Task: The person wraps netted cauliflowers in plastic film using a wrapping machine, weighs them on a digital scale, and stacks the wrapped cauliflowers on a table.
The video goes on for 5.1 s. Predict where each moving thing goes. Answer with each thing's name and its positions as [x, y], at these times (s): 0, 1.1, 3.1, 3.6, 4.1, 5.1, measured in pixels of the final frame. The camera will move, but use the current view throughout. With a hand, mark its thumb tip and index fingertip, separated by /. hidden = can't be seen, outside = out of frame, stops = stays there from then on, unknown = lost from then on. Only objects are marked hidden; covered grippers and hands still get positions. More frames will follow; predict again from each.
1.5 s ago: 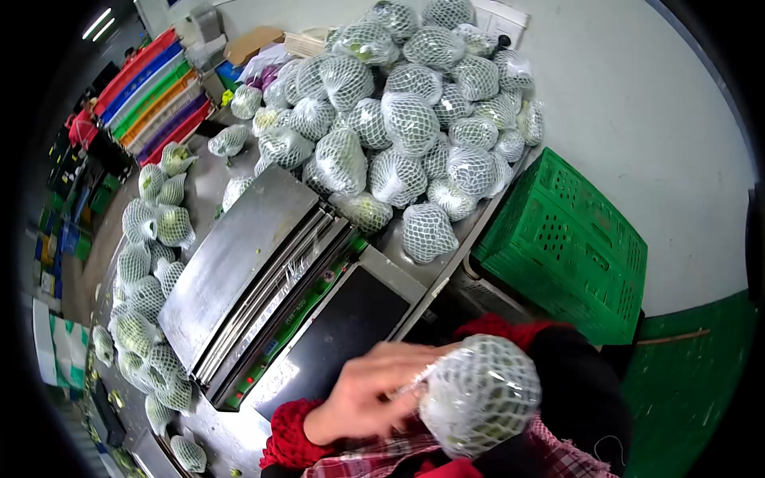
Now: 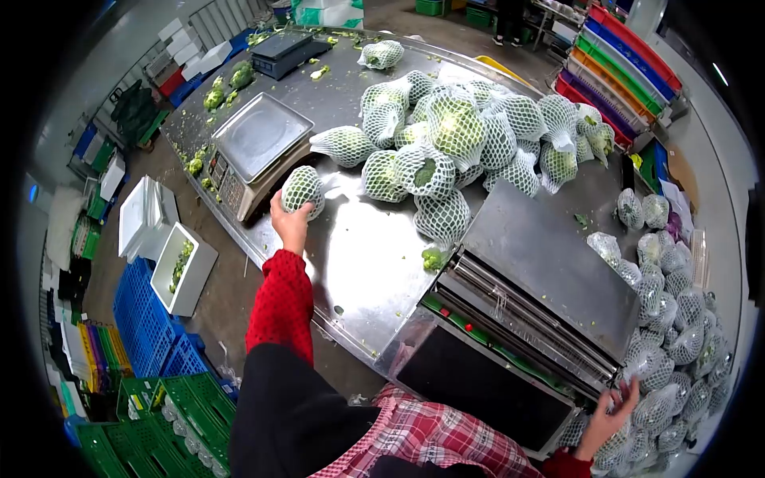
netted cauliflower: [302, 191] [598, 295] [448, 436] [572, 457] [649, 438] [656, 436]
netted cauliflower: [424, 171] [424, 171] [424, 171] [424, 171] [424, 171] [514, 204]
left hand: [307, 204]/[281, 192] [510, 336]/[496, 344] [475, 424]/[478, 416] [574, 476]/[594, 443] [552, 267]/[541, 232] [561, 198]/[551, 182]
right hand: [610, 395]/[636, 378] [608, 396]/[600, 411] [457, 424]/[454, 415] outside/[593, 457] [647, 459]/[649, 458] [533, 253]/[572, 209]

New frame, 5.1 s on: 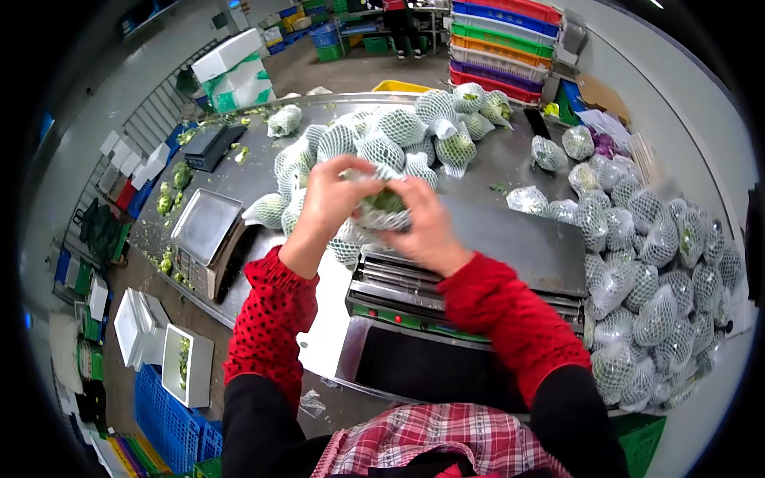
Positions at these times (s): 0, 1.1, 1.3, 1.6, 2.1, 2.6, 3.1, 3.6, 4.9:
netted cauliflower: [385, 203] [498, 248] [499, 246] [499, 246] [505, 237] [482, 355] [440, 419] [449, 455] hidden
netted cauliflower: [380, 152] [380, 152] [380, 152] [380, 152] [380, 152] [380, 152] [380, 152] [380, 152] [399, 143]
clear plastic film: hidden hidden [493, 306] [493, 326] [501, 245] [481, 355] [459, 426] [444, 452] hidden
left hand: [376, 182]/[370, 174] [477, 200]/[470, 206] [425, 275]/[397, 275] [409, 302]/[397, 320] [451, 224]/[475, 205] [427, 363]/[437, 352] [376, 392]/[375, 410] [464, 424]/[480, 413] [404, 168]/[384, 151]
right hand: [385, 234]/[397, 184] [538, 229]/[539, 228] [563, 304]/[577, 316] [573, 329]/[575, 347] [542, 246]/[538, 224] [528, 379]/[520, 368] [517, 420]/[507, 433] [479, 420]/[465, 409] [595, 264]/[600, 240]

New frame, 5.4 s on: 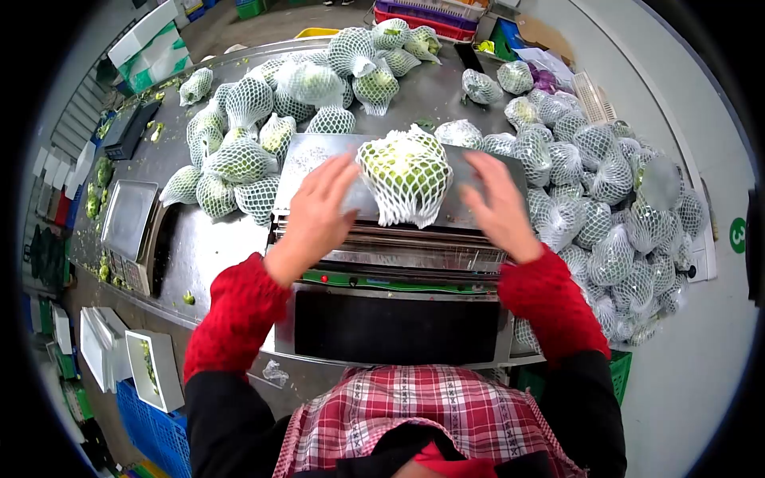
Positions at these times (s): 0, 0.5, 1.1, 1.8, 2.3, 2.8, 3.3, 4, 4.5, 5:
netted cauliflower: [404, 176] [404, 176] [422, 187] [410, 330] [397, 384] [460, 334] [572, 165] stops
netted cauliflower: [258, 197] [258, 197] [258, 197] [258, 197] [258, 197] [258, 197] [270, 198] [248, 213] [223, 209] [412, 180]
clear plastic film: hidden [431, 281] [423, 193] [411, 334] [400, 386] hidden hidden hidden hidden hidden
left hand: [349, 211]/[349, 177] [314, 261]/[307, 292] [385, 182]/[403, 144] [316, 334]/[335, 342] [394, 368]/[392, 364] [432, 357]/[439, 326] [258, 185]/[246, 206] [265, 221]/[241, 203] [222, 222]/[205, 210] [403, 213]/[388, 167]
right hand: [464, 196]/[472, 172] [556, 259]/[551, 284] [455, 189]/[452, 155] [502, 324]/[488, 334] [406, 371]/[399, 366] [510, 344]/[495, 318] [589, 160]/[602, 160] [473, 224]/[475, 192] [497, 258]/[502, 233] [440, 201]/[463, 160]

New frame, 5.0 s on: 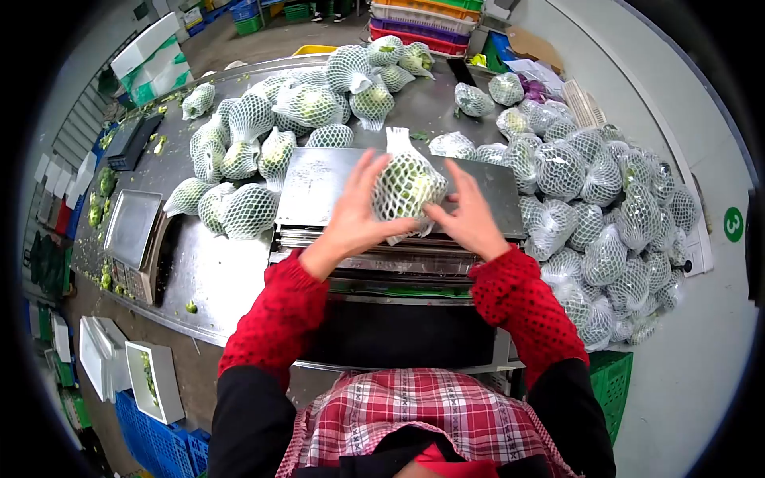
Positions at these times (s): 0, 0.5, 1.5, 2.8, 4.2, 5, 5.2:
netted cauliflower: [406, 188] [411, 186] [406, 318] [494, 328] [592, 199] stops
netted cauliflower: [277, 155] [277, 155] [277, 155] [277, 155] [384, 154] [429, 180] [429, 180]
clear plastic film: hidden [416, 285] [407, 318] hidden hidden [436, 265] [430, 167]
left hand: [399, 218]/[384, 175] [320, 283]/[316, 304] [378, 334]/[377, 308] [477, 353]/[478, 292] [354, 154]/[381, 116] [337, 262]/[328, 288] [373, 136]/[371, 149]
right hand: [433, 207]/[454, 168] [511, 286]/[508, 302] [456, 317]/[450, 316] [526, 341]/[540, 298] [441, 173]/[450, 135] [538, 263]/[537, 280] [492, 158]/[484, 164]

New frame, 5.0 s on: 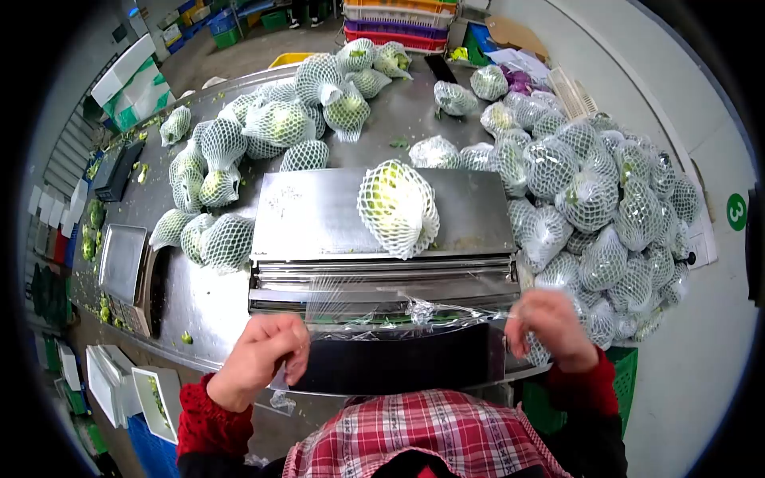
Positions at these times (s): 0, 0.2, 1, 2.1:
netted cauliflower: [398, 208] [398, 208] [393, 357] outside
clear plastic film: [406, 311] [399, 191] [393, 356] [380, 477]
left hand: [301, 315]/[296, 341] [330, 166]/[330, 181] [363, 382]/[366, 364] [372, 473]/[395, 442]
right hand: [526, 294]/[525, 311] [472, 170]/[464, 177] [455, 343]/[443, 349] [363, 406]/[348, 392]

